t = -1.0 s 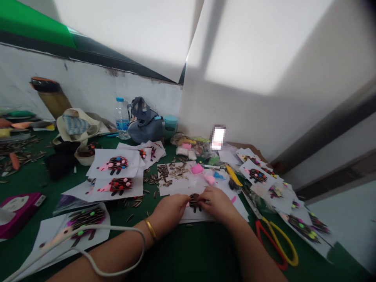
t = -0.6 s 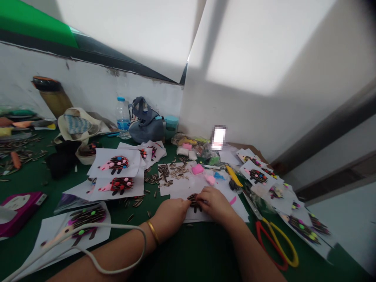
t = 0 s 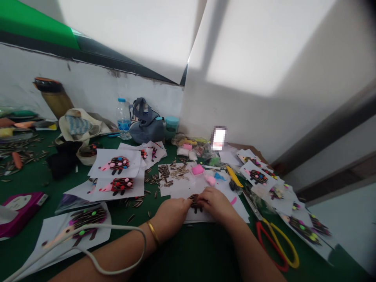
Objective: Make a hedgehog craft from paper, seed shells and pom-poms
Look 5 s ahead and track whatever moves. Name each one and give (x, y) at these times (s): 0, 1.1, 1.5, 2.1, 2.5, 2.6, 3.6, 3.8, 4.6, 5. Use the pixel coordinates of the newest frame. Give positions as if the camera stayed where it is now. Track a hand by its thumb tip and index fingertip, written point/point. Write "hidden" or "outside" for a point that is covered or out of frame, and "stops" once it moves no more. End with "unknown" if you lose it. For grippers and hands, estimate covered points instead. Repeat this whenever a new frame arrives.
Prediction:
left hand: (186, 208)/(190, 208) (189, 188)/(197, 203) (186, 191)/(189, 196) (185, 195)/(189, 197) (187, 194)/(189, 197) (187, 192)/(189, 196) (189, 190)/(185, 193) stops
right hand: (200, 200)/(198, 203) (190, 209)/(186, 208) (204, 192)/(203, 194) (199, 192)/(197, 195) (198, 192)/(197, 195) (199, 192)/(197, 194) (205, 191)/(200, 186) (204, 196)/(199, 195) (199, 196)/(196, 197) (198, 196)/(195, 198)

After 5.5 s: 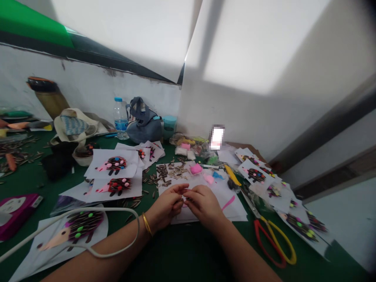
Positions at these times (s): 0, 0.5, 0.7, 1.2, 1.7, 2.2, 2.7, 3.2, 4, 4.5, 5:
left hand: (185, 198)/(188, 186) (189, 192)/(190, 195) (188, 191)/(185, 201) (189, 193)/(184, 200) (185, 187)/(184, 195) (186, 188)/(183, 195) (185, 187)/(183, 194) (191, 208)/(189, 208) (190, 208)/(190, 208) (184, 212)/(182, 199) (183, 214)/(181, 202)
right hand: (188, 200)/(184, 196) (186, 202)/(184, 204) (187, 200)/(186, 202) (187, 198)/(187, 198) (205, 196)/(201, 197) (199, 198)/(195, 199) (197, 199)/(194, 200) (201, 194)/(197, 195) (194, 208)/(191, 209) (205, 199)/(201, 198) (200, 200)/(197, 201)

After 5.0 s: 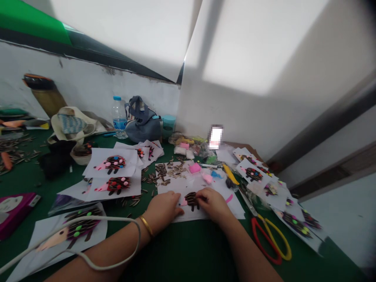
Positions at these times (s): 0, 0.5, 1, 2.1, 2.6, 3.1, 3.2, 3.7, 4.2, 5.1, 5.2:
handful of seed shells: hidden hidden hidden hidden hidden (165, 200) (167, 201) (171, 205) hidden hidden hidden
dark seed shell: hidden hidden hidden (189, 191) hidden hidden hidden hidden (189, 192) (195, 196) (195, 196)
left hand: (182, 212)/(180, 201) (182, 212)/(179, 201) (180, 210)/(179, 200) (180, 193)/(182, 183) (172, 184)/(173, 180) (172, 184)/(174, 181) (174, 184)/(177, 181) (176, 182)/(186, 183) (189, 193)/(186, 198) (187, 197)/(186, 201) (187, 196)/(186, 201)
right hand: (199, 199)/(195, 200) (197, 199)/(194, 200) (199, 196)/(195, 197) (188, 198)/(184, 197) (186, 206)/(187, 207) (181, 215)/(180, 215) (182, 211)/(180, 209) (183, 204)/(180, 200) (192, 198)/(188, 196) (198, 199)/(196, 200) (197, 199)/(196, 200)

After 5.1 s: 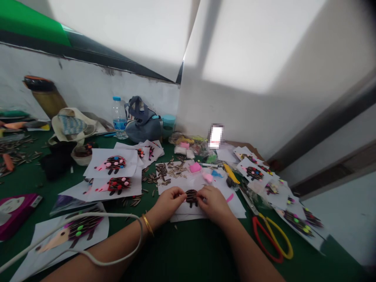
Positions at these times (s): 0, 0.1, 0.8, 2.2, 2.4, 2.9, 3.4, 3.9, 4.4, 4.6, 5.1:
left hand: (188, 196)/(186, 200) (187, 196)/(186, 200) (187, 194)/(186, 198) (168, 179)/(174, 183) (168, 180)/(175, 184) (170, 181)/(175, 184) (170, 181)/(175, 184) (168, 178)/(177, 181) (169, 177)/(179, 180) (166, 178)/(175, 180) (166, 178)/(174, 180)
right hand: (198, 198)/(197, 200) (198, 198)/(196, 200) (196, 198)/(196, 199) (202, 187)/(198, 186) (201, 188)/(197, 188) (198, 190)/(194, 189) (197, 190)/(193, 189) (191, 193)/(187, 188) (200, 188)/(197, 187) (205, 189)/(202, 188) (201, 193)/(197, 194)

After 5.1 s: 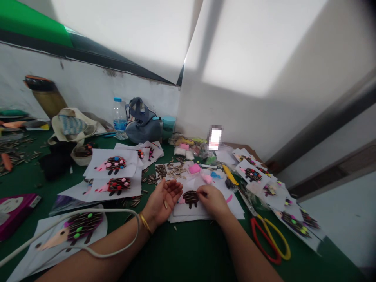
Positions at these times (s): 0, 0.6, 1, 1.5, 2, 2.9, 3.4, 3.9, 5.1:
dark seed shell: hidden hidden hidden hidden hidden (189, 192) (200, 192) (198, 195) (196, 195)
left hand: (166, 179)/(174, 181) (166, 180)/(174, 183) (166, 180)/(173, 183) (168, 177)/(178, 185) (164, 177)/(179, 180) (190, 196)/(187, 197) (185, 206)/(185, 190) (184, 213)/(186, 190) (186, 210)/(187, 189)
right hand: (201, 194)/(196, 195) (197, 193)/(194, 193) (197, 192)/(193, 193) (194, 192)/(190, 191) (177, 209)/(174, 206) (194, 196)/(190, 195) (205, 192)/(202, 193) (203, 195)/(200, 197) (199, 196)/(197, 197)

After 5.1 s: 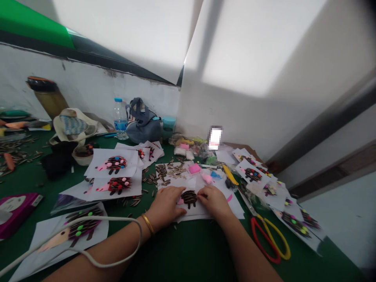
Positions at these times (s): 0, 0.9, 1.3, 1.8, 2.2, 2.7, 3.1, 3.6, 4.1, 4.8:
dark seed shell: hidden hidden hidden hidden (176, 185) (192, 192) (199, 197) (196, 197) (198, 196) (202, 196)
left hand: (186, 209)/(187, 189) (169, 184)/(167, 183) (169, 184)/(170, 185) (169, 182)/(170, 184) (177, 182)/(179, 181) (191, 196)/(188, 193) (186, 190)/(183, 188) (186, 190)/(183, 188) (186, 190)/(182, 186) (183, 196)/(183, 189)
right hand: (199, 196)/(197, 196) (202, 190)/(200, 193) (203, 194)/(198, 191) (204, 189)/(200, 187) (198, 193)/(193, 189) (199, 194)/(197, 196) (202, 197)/(200, 198) (199, 198)/(196, 200) (199, 195)/(198, 197) (206, 195)/(205, 196)

